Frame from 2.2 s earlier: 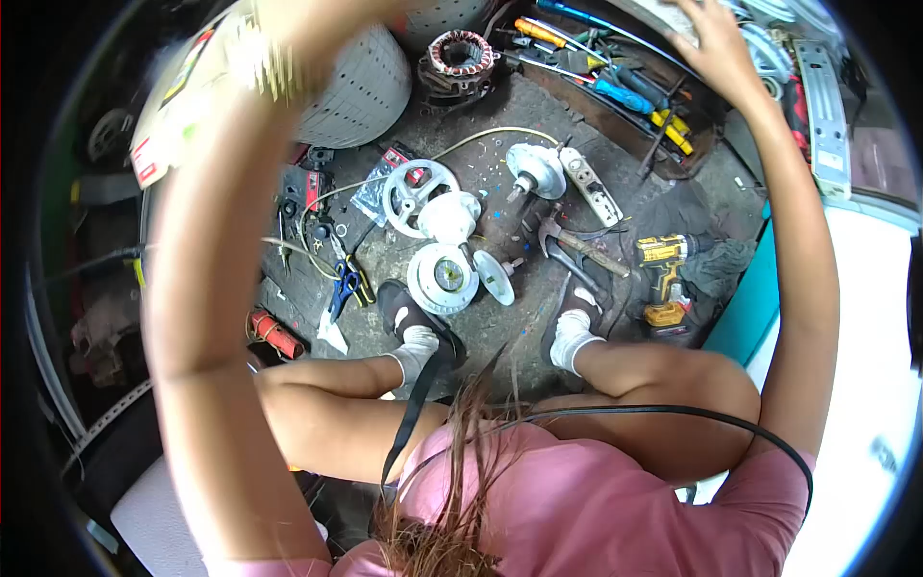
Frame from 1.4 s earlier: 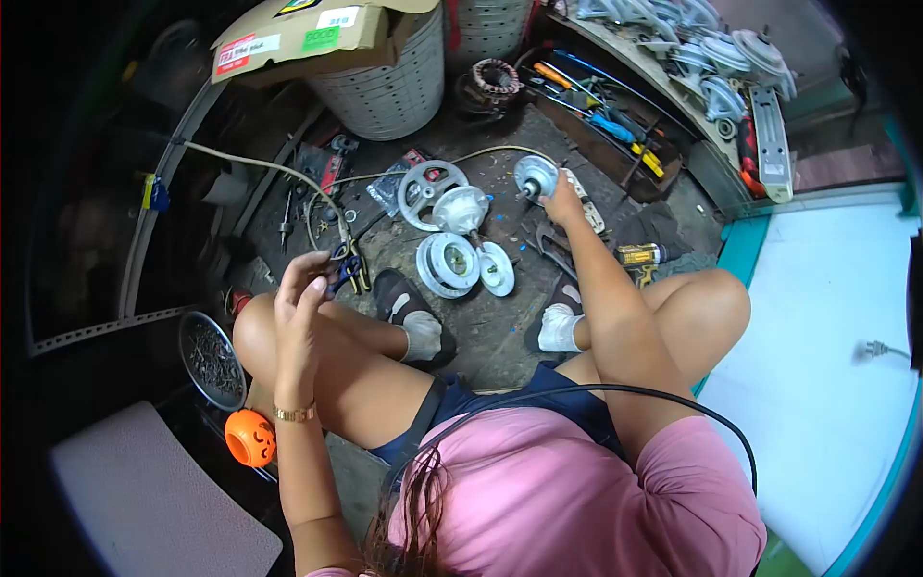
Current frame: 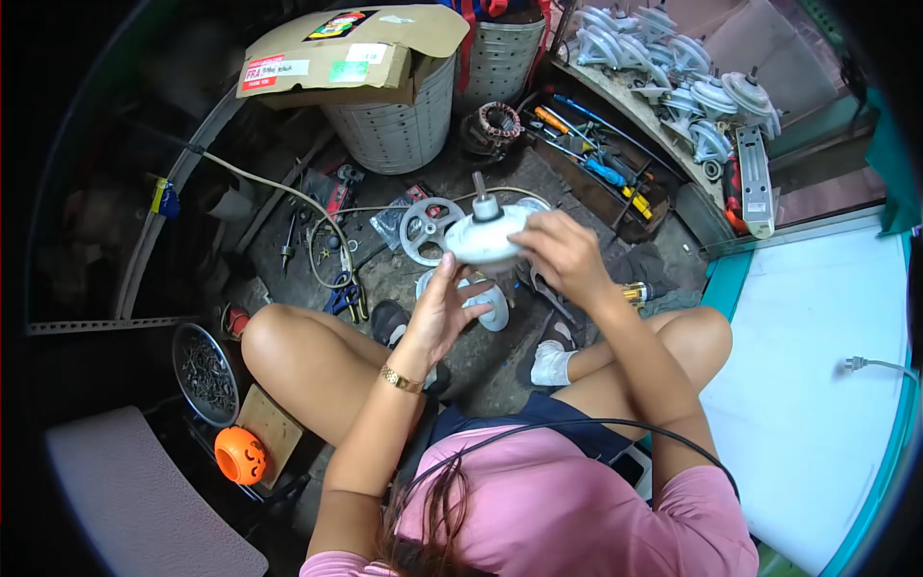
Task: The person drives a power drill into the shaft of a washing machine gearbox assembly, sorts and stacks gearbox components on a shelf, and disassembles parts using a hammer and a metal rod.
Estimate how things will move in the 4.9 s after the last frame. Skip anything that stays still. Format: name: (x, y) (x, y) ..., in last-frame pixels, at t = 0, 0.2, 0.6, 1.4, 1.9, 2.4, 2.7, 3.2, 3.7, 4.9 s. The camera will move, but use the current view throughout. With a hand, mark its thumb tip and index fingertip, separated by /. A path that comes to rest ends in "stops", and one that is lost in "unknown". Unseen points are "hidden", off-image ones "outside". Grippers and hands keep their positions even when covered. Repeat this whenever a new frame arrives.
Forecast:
white gearbox with metal shaft: (487, 234) (498, 260) (491, 298) (480, 311) (504, 341) (491, 339) (488, 344) (495, 352) (503, 355) (597, 211)
left hand: (450, 256)/(474, 253) (470, 285)/(476, 263) (475, 328)/(465, 285) (466, 350)/(446, 296) (474, 371)/(479, 324) (470, 375)/(459, 325) (465, 378)/(456, 328) (469, 379)/(468, 328) (473, 379)/(480, 330) (444, 222)/(424, 198)
right hand: (524, 253)/(519, 236) (532, 310)/(527, 296) (524, 328)/(534, 296) (530, 336)/(534, 324) (521, 364)/(526, 359) (530, 370)/(539, 367) (524, 372)/(533, 363) (529, 374)/(531, 363) (537, 370)/(529, 356) (643, 199)/(605, 195)

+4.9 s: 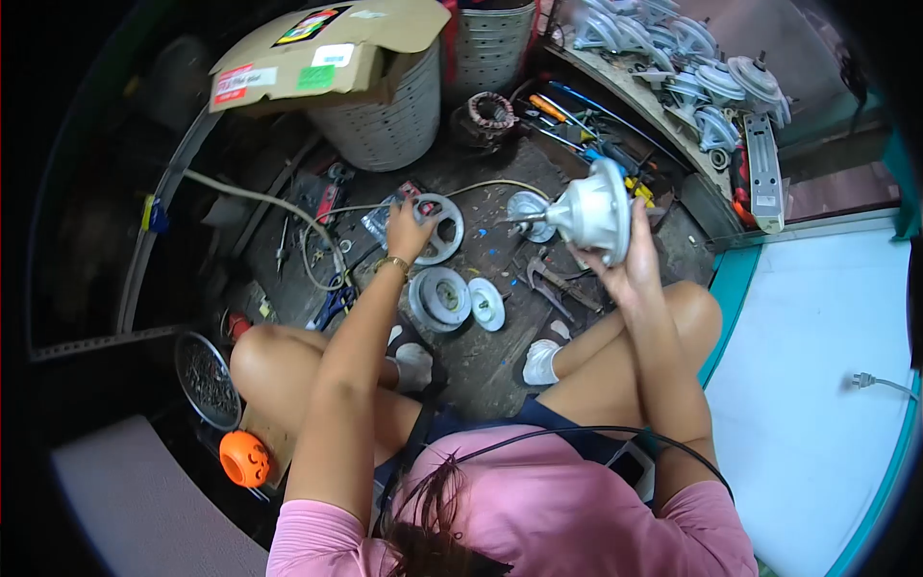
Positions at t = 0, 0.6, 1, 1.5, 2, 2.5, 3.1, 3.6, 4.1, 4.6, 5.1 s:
white gearbox with metal shaft: (591, 212) (586, 216) (537, 287) (479, 369) (467, 404) (489, 357) (383, 354) (426, 346) (449, 332) (498, 347) (501, 358)
white spoked pulley wheel: (433, 228) (405, 195) (421, 296) (401, 343) (393, 362) (409, 376) (312, 337) (389, 286) (417, 277) (466, 320) (470, 338)
left hand: (434, 222)/(412, 198) (388, 214)/(376, 204) (382, 309)/(393, 268) (357, 337)/(384, 297) (359, 333)/(406, 304) (344, 376)/(340, 321) (337, 315)/(403, 272) (317, 319)/(359, 275) (408, 345)/(372, 298) (478, 382)/(405, 341) (484, 392)/(423, 340)
right hand: (641, 199)/(601, 194) (641, 202)/(592, 193) (599, 307)/(567, 234) (530, 398)/(521, 314) (472, 445)/(507, 345) (563, 347)/(493, 305) (398, 435)/(396, 317) (471, 337)/(470, 277) (496, 280)/(495, 248) (596, 270)/(547, 260) (598, 319)/(555, 268)

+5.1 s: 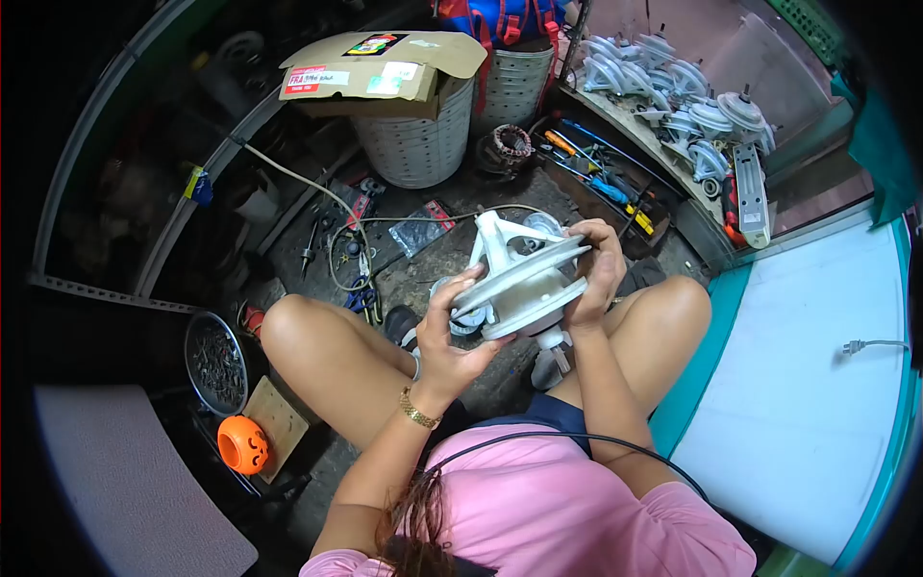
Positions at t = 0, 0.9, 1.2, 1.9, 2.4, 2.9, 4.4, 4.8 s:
white gearbox with metal shaft: (531, 296) (470, 276) (469, 264) (458, 248) (426, 176) (418, 174) (463, 220) (466, 230)
white spoked pulley wheel: (512, 263) (475, 328) (483, 318) (475, 311) (458, 248) (449, 230) (452, 233) (452, 242)
left hand: (512, 337)/(468, 279) (421, 284)/(440, 283) (418, 273)/(444, 280) (415, 263)/(430, 266) (371, 190)/(389, 181) (375, 190)/(381, 179) (453, 227)/(418, 236) (448, 241)/(415, 245)
right hand: (607, 255)/(572, 229) (513, 245)/(503, 232) (513, 232)/(499, 230) (511, 221)/(493, 205) (460, 153)/(476, 117) (442, 158)/(468, 118) (508, 297)/(499, 314) (507, 285)/(507, 292)

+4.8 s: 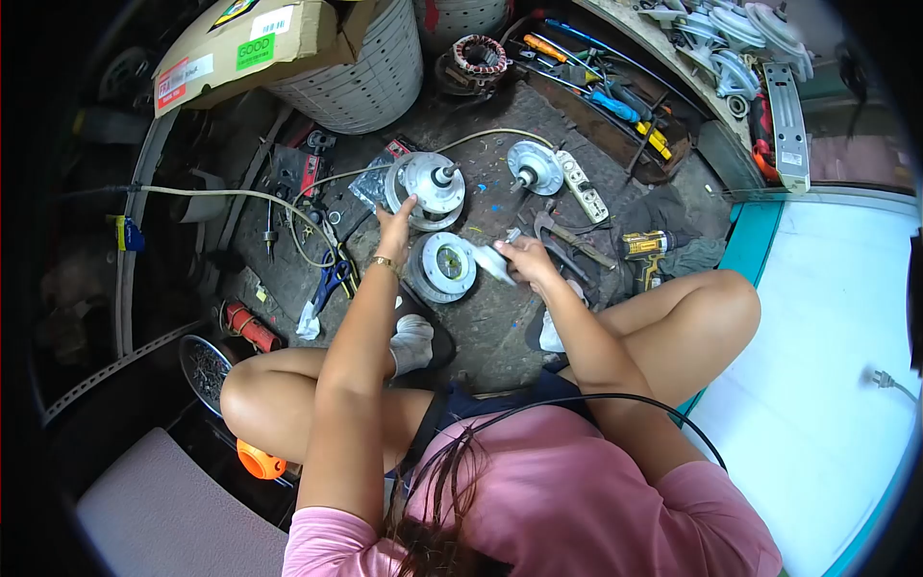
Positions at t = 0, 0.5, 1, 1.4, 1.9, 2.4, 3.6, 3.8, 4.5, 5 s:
white gearbox with metal shaft: (434, 182) (414, 196) stops
white spoked pulley wheel: (417, 206) (383, 230) stops
white gearbox cover with shaft: (495, 263) (486, 267) (483, 324) (450, 421) (450, 470) (456, 446) (409, 470) (423, 489) (404, 442) (431, 425)
open gearbox housing with pulley: (443, 267) (443, 268) (451, 276) (434, 324) (435, 358) (413, 373) (419, 422) (437, 447) (425, 404) (439, 390)
left hand: (415, 197)/(379, 203) (424, 252)/(428, 252) (427, 285)/(434, 267) (421, 364)/(418, 318) (416, 387)/(423, 348) (402, 376)/(417, 327) (368, 421)/(386, 323) (356, 417)/(414, 327) (310, 385)/(403, 312) (413, 432)/(419, 322)
right hand: (495, 244)/(497, 249) (506, 258)/(505, 240) (521, 301)/(525, 262) (524, 367)/(528, 326) (518, 412)/(510, 389) (489, 440)/(468, 380) (457, 431)/(455, 330) (476, 486)/(439, 357) (453, 449)/(426, 279) (452, 426)/(432, 277)

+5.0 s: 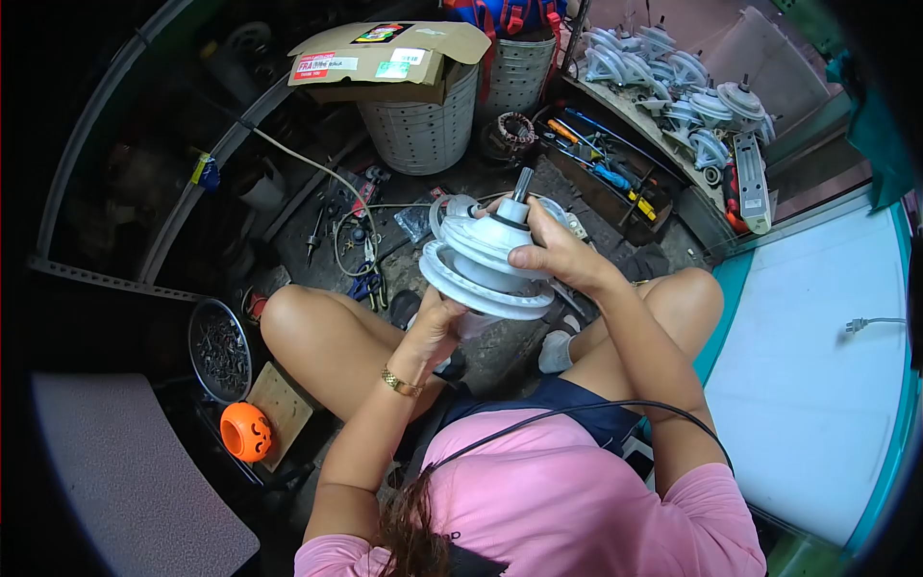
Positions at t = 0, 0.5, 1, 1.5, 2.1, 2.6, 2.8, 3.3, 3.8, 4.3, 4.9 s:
white gearbox cover with shaft: (498, 241) (484, 259) (486, 260) (499, 252) (492, 276) (491, 290) (489, 289) (550, 272) (530, 256) (501, 261) (470, 258)
open gearbox housing with pulley: (483, 284) (464, 309) (460, 310) (464, 296) (452, 325) (441, 342) (425, 339) (485, 267) (499, 198) (496, 195) (479, 193)
left hand: (464, 297)/(470, 253) (422, 298)/(470, 262) (417, 306)/(461, 259) (440, 313)/(453, 247) (413, 283)/(478, 267) (440, 282)/(482, 250) (433, 288)/(469, 244) (489, 309)/(466, 200) (484, 310)/(435, 214) (453, 277)/(442, 242) (427, 271)/(427, 247)
right hand: (507, 255)/(494, 204) (495, 297)/(490, 211) (504, 303)/(492, 205) (536, 304)/(501, 209) (533, 357)/(495, 222) (531, 376)/(490, 238) (613, 282)/(542, 166) (593, 225)/(533, 220) (582, 222)/(576, 182) (543, 235)/(539, 224) (522, 221)/(518, 220)

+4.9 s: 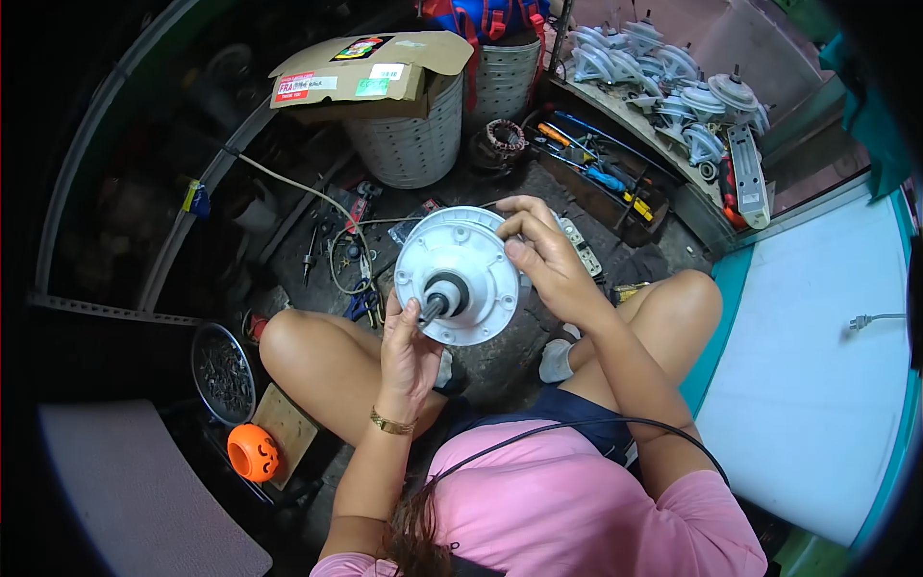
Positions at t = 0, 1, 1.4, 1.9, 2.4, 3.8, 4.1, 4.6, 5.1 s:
white gearbox cover with shaft: (456, 284) (469, 292) (467, 286) (469, 288) (469, 296) (468, 305) (463, 302) (472, 300) (473, 289)
open gearbox housing with pulley: (461, 216) (459, 227) (462, 225) (468, 226) (469, 240) (454, 261) (475, 343) (477, 337) (478, 325)
left hand: (414, 299)/(414, 272) (424, 320)/(413, 289) (425, 302)/(425, 290) (429, 306)/(425, 295) (437, 318)/(423, 295) (437, 308)/(432, 317) (433, 300)/(435, 305) (443, 299)/(447, 298) (446, 291)/(451, 295)
right hand: (505, 246)/(504, 242) (516, 261)/(522, 263) (509, 244)/(506, 255) (516, 265)/(517, 266) (511, 274)/(519, 262) (490, 266)/(490, 268) (480, 260)/(481, 263) (488, 261)/(488, 265) (478, 292)/(482, 268)

